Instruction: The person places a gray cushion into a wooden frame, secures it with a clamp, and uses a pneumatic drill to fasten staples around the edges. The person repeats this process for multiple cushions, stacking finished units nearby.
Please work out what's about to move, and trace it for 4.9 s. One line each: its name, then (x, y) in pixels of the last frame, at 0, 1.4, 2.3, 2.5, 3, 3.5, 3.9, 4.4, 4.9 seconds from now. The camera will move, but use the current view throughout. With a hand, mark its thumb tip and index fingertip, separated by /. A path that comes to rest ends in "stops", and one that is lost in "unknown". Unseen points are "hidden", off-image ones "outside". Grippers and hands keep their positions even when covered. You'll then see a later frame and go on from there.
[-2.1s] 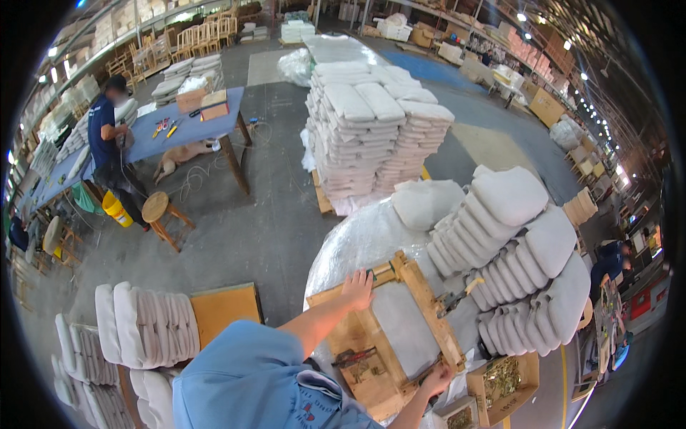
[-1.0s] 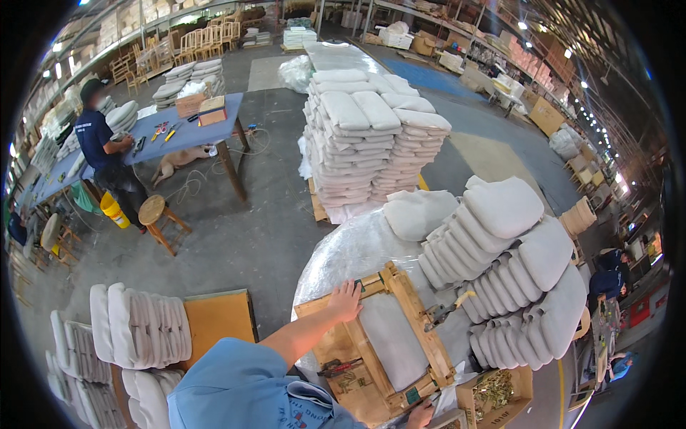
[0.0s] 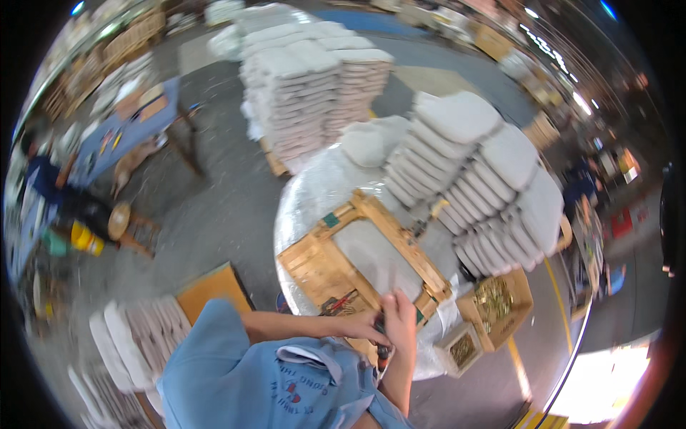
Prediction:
gray pneumatic screwdriver with orange collar: (383, 335) (462, 358) (502, 385) (497, 382) (489, 375) (477, 381) (416, 343) (359, 319) (352, 307)
left hand: (387, 344)/(391, 334) (391, 355)/(414, 315) (329, 321)/(338, 299) (330, 321)/(338, 299) (332, 323)/(341, 301) (324, 313)/(333, 295) (370, 268)/(370, 277) (342, 267)/(334, 276) (334, 263)/(321, 266)
right hand: (385, 296)/(385, 300) (417, 346)/(419, 337) (472, 377)/(474, 387) (468, 372)/(470, 381) (469, 368)/(469, 376) (465, 381)/(465, 389) (410, 368)/(418, 368) (357, 339)/(368, 340) (348, 334)/(361, 337)

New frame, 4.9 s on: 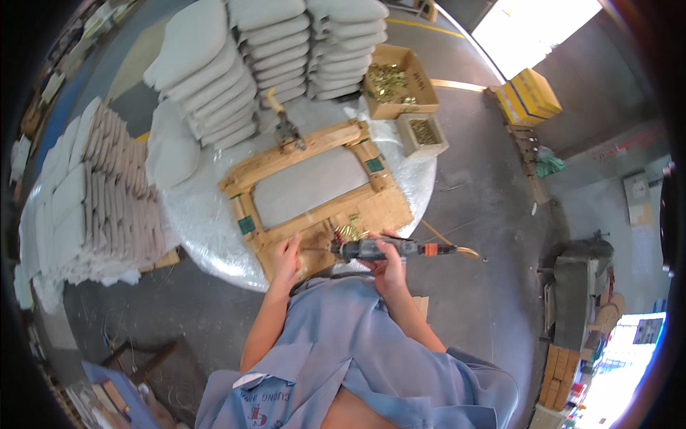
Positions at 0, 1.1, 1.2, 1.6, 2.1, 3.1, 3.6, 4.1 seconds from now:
left hand: (296, 234)/(296, 249) (269, 229)/(293, 214) (257, 241)/(278, 224) (248, 263)/(253, 263) (283, 263)/(288, 266) (284, 251)/(289, 251) (286, 252)/(289, 258) (289, 253)/(293, 253)
right hand: (381, 243)/(384, 230) (377, 247)/(383, 233) (377, 247)/(384, 234) (367, 253)/(376, 237) (356, 255)/(365, 240) (359, 254)/(367, 238) (360, 252)/(365, 236) (362, 247)/(366, 232)

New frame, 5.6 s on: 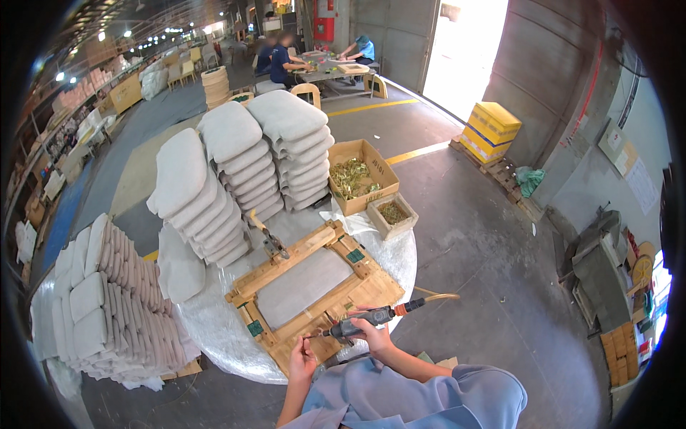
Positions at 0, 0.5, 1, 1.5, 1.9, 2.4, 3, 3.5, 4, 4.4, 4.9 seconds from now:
gray pneumatic screwdriver with orange collar: (363, 321) (369, 318) (394, 271) (378, 236) (378, 235) (402, 244) (416, 252) (418, 248) (408, 249) stops
left hand: (297, 338)/(301, 335) (304, 332)/(310, 329) (330, 287)/(327, 287) (338, 269)/(335, 254) (338, 266)/(336, 255) (336, 253)/(337, 249) (338, 257)/(336, 257) (338, 255)/(336, 254) (338, 260)/(334, 260) (337, 259)/(336, 253) (336, 268)/(336, 255)
right hand: (354, 321)/(358, 308) (363, 315)/(368, 304) (384, 269)/(394, 255) (367, 235)/(375, 222) (367, 236)/(374, 222) (393, 241)/(401, 229) (409, 247)/(418, 238) (410, 245)/(421, 235) (403, 244)/(413, 235) stops

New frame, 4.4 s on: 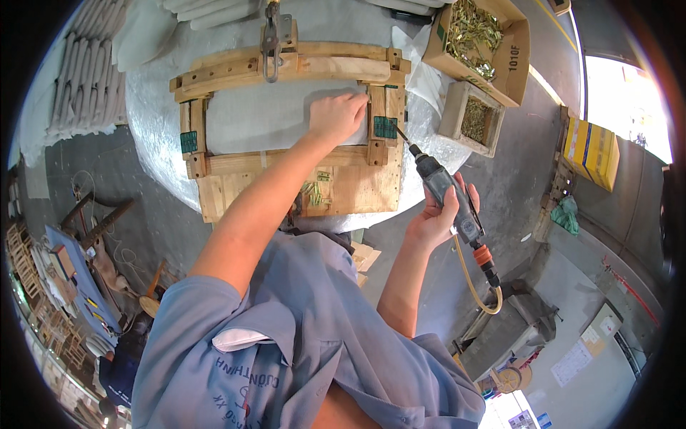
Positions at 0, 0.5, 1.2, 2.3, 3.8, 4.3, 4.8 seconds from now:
gray pneumatic screwdriver with orange collar: (451, 199) (449, 203) (442, 162) (436, 111) (345, 294) (355, 287) (380, 259)
left hand: (362, 107)/(369, 98) (351, 115)/(368, 99) (361, 114)/(367, 98) (367, 117)/(370, 101) (245, 152)/(267, 157) (267, 160)/(275, 164) (294, 155)/(303, 159)
right hand: (450, 190)/(471, 186) (451, 194)/(470, 189) (433, 148)/(461, 143) (405, 95)/(436, 80) (337, 292)/(376, 277) (346, 285)/(384, 270) (373, 255)/(410, 240)

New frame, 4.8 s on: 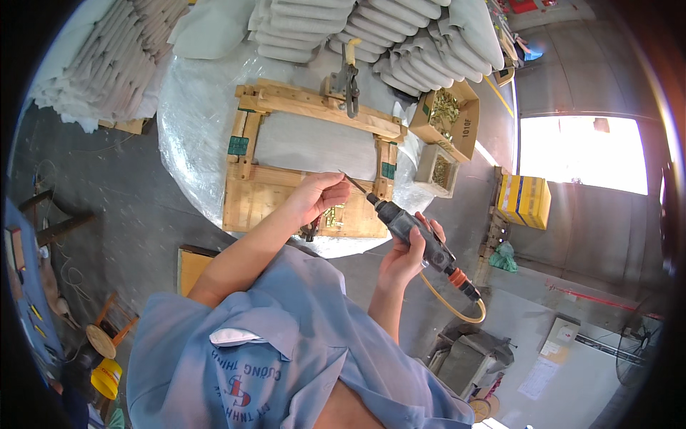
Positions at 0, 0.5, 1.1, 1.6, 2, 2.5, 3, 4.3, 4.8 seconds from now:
gray pneumatic screwdriver with orange collar: (416, 236) (428, 176) (427, 170) (421, 173) (431, 147) (431, 156) (395, 220) (388, 224) (396, 187)
left hand: (339, 175)/(343, 179) (300, 139)/(301, 147) (300, 140)/(302, 148) (302, 141)/(304, 148) (301, 142)/(303, 149) (301, 142)/(302, 149) (270, 138)/(309, 147) (286, 189)/(289, 189) (293, 168)/(297, 170)
right hand: (414, 231)/(433, 221) (419, 164)/(437, 162) (417, 159)/(434, 157) (412, 161)/(429, 159) (421, 137)/(436, 134) (420, 144)/(434, 142) (395, 213)/(416, 203) (386, 219)/(402, 204) (402, 180)/(408, 169)

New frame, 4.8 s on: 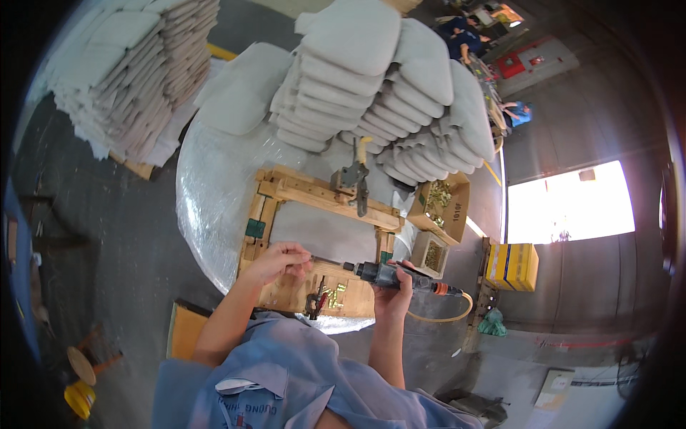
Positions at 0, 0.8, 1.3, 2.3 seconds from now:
gray pneumatic screwdriver with orange collar: (396, 278) (333, 222) (312, 216) (336, 259)
left hand: (306, 256)/(308, 257) (285, 230)/(277, 215) (286, 231)/(280, 217) (216, 226)/(241, 221)
right hand: (401, 272)/(406, 262) (317, 216)/(335, 203) (294, 211)/(311, 197) (326, 254)/(346, 236)

